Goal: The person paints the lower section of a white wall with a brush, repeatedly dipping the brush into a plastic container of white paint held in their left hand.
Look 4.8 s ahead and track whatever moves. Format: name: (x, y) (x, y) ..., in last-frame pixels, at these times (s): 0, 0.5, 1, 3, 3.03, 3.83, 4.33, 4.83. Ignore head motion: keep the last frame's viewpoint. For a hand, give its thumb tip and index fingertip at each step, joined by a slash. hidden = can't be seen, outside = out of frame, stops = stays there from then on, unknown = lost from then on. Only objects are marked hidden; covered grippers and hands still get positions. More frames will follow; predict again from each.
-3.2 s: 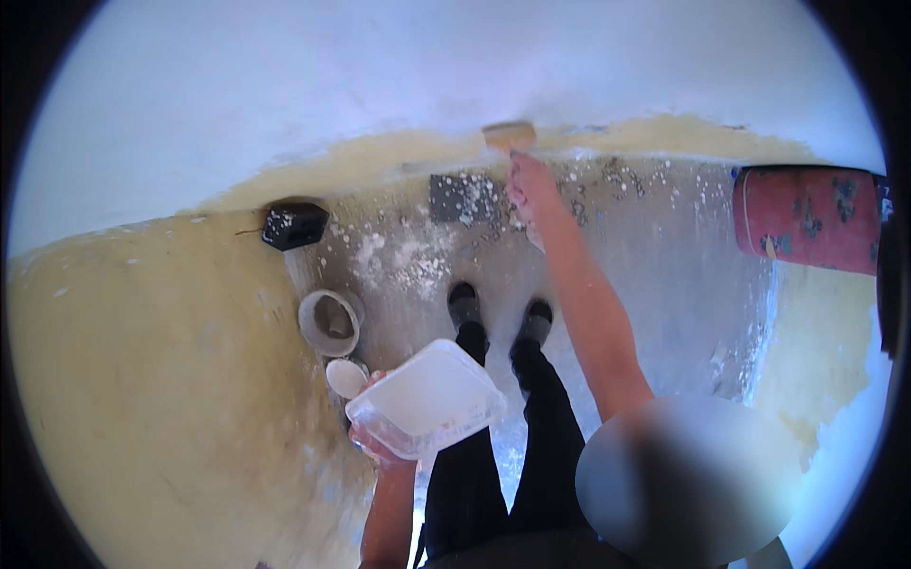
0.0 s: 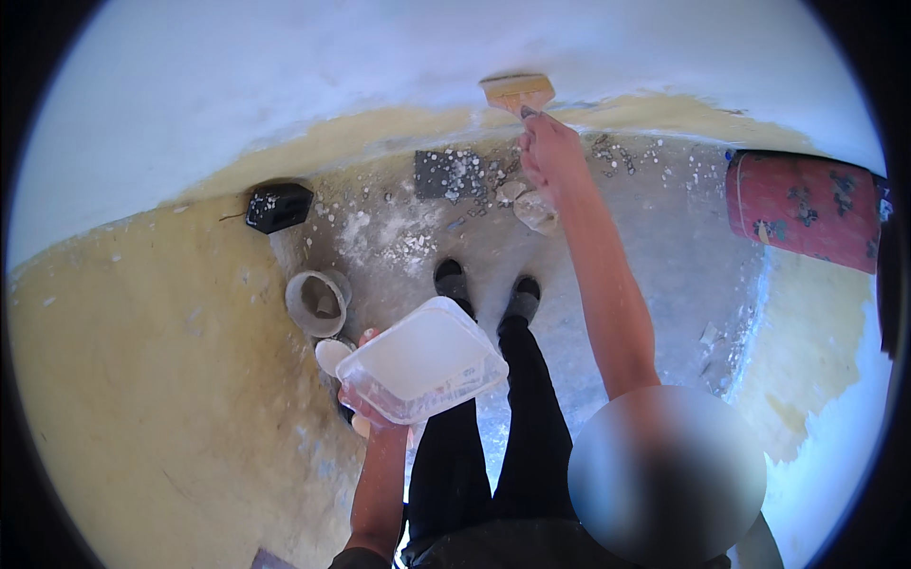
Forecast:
wide wooden paintbrush: (520, 98) (534, 102) (603, 242) hidden hidden hidden hidden hidden
rectangular plastic paint container: hidden hidden (455, 347) (442, 320) (440, 310) (337, 321) (292, 354) (285, 443)
right hand: (530, 117)/(522, 122) (540, 131)/(529, 130) (601, 280)/(594, 271) unknown

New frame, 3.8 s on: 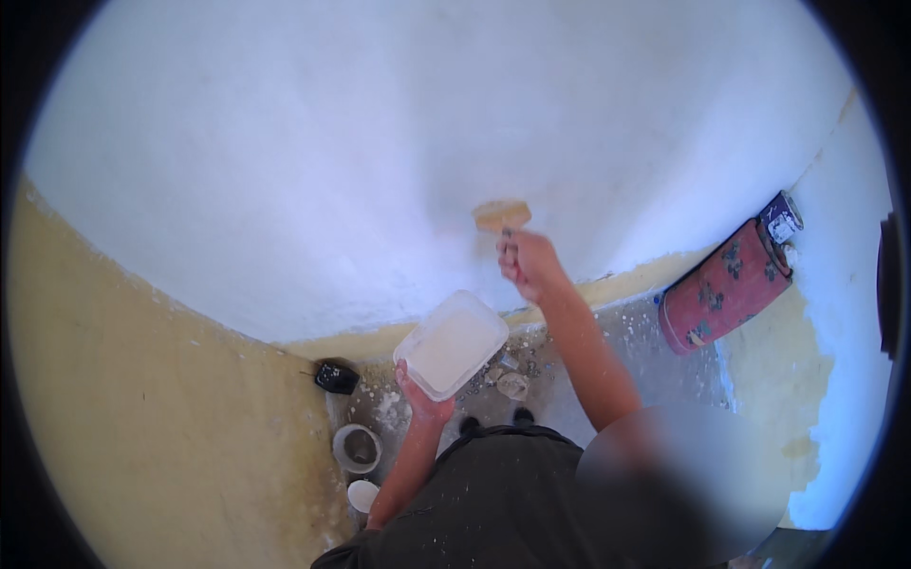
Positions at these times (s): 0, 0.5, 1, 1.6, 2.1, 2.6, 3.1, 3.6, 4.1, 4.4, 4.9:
wide wooden paintbrush: (503, 218) (524, 102) (520, 240) (521, 62) (533, 187) (526, 254) (545, 165) (534, 296) (534, 174) (519, 249) (526, 305)
rectangular plastic paint container: (450, 346) (445, 347) (448, 349) (451, 352) (443, 375) (447, 380) (441, 382) (452, 390) (454, 381) (451, 395) (451, 406)
right hand: (507, 238)/(504, 243) (545, 143)/(534, 149) (529, 262)/(521, 262) (537, 84)/(529, 91) (542, 219)/(535, 217) (528, 263)/(524, 266) (555, 208)/(543, 197) (533, 299)/(531, 307) (548, 212)/(538, 206) (527, 275)/(519, 271) (524, 308)/(524, 315)

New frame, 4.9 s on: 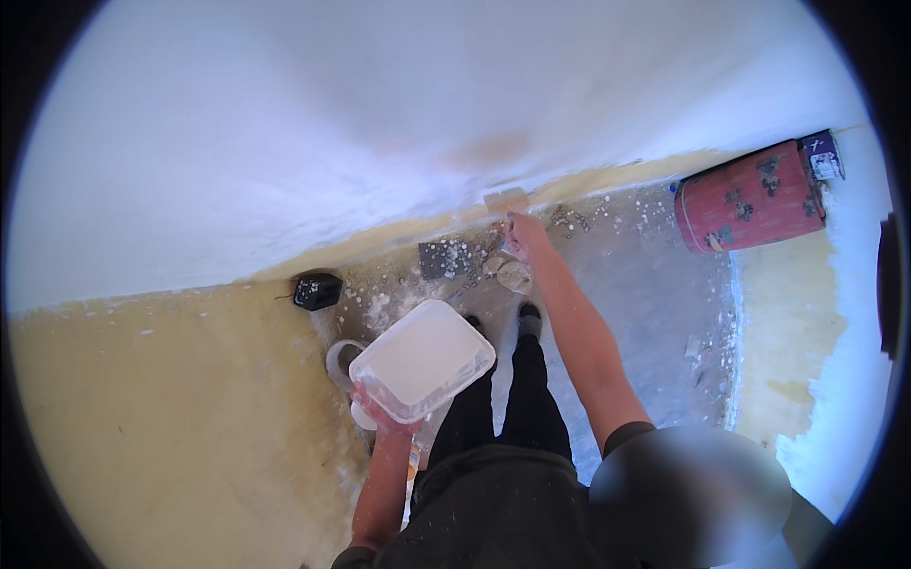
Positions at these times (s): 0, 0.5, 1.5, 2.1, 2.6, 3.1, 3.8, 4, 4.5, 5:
wide wooden paintbrush: (508, 206) (538, 89) (490, 210) (491, 160) (486, 200) (479, 203) (505, 325) (512, 318) (516, 315) (498, 233)
rectangular plastic paint container: (421, 361) (428, 354) hidden hidden hidden hidden (490, 305) (497, 310) (484, 304) (448, 307)
left hand: (351, 387)/(384, 352) (354, 373)/(394, 336) unknown
right hand: (506, 209)/(506, 219) (554, 157)/(536, 146) (492, 223)/(488, 227) (499, 190)/(496, 195) (490, 218)/(488, 223) (480, 212)/(481, 213) (537, 358)/(526, 332) (539, 351)/(530, 326) (536, 351)/(528, 329) (508, 252)/(502, 255)

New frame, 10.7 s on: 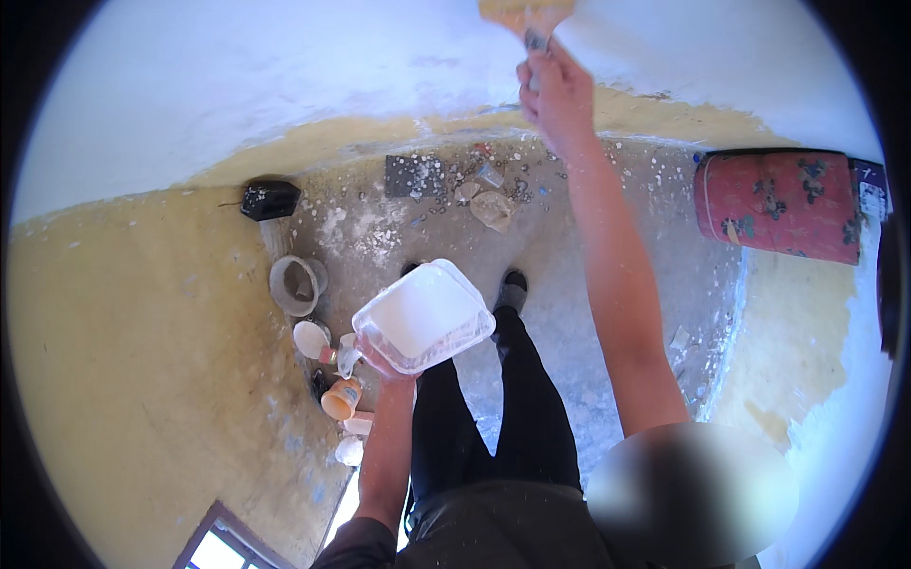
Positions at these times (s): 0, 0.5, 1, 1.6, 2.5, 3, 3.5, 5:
wide wooden paintbrush: (528, 14) (491, 123) (505, 59) (501, 79) hidden (331, 32) hidden (219, 96)
rectangular plastic paint container: hidden hidden (423, 323) (426, 330) (354, 330) (314, 355) (295, 344) (258, 403)
right hand: (533, 56)/(523, 38) (491, 136)/(490, 145) (515, 74)/(511, 81) (504, 111)/(495, 104) unknown

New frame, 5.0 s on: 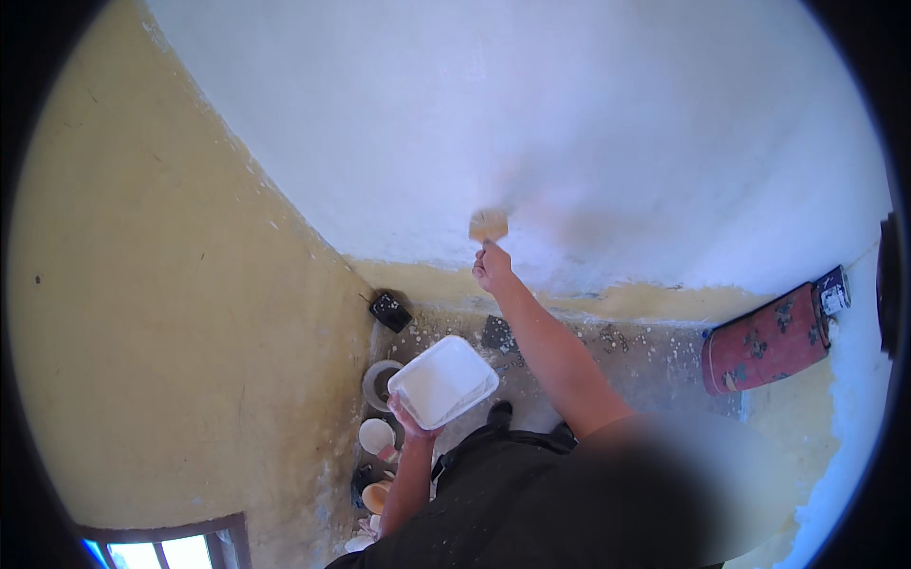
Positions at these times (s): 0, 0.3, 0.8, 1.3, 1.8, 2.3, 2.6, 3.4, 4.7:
wide wooden paintbrush: (488, 229) (468, 106) (551, 252) (587, 249) (624, 246) (649, 16) (626, 297) (700, 347) (652, 326)
rectangular plastic paint container: (443, 383) (433, 381) (494, 358) (533, 356) (539, 362) (529, 357) (562, 350) (620, 337) (640, 315)
left hand: (394, 390)/(422, 365) (384, 394)/(409, 368) (435, 365)/(466, 341) (472, 366)/(501, 338) (488, 370)/(516, 341) (475, 365)/(504, 339) (487, 355)/(518, 337) (585, 322)/(602, 319) (609, 298)/(632, 298)
right hand: (490, 232)/(488, 234) (471, 126)/(472, 129) (539, 240)/(538, 249) (722, 3)/(711, 3) (617, 221)/(621, 226) (647, 52)/(641, 61) (602, 296)/(601, 307) (701, 372)/(702, 360) (670, 352)/(664, 334)

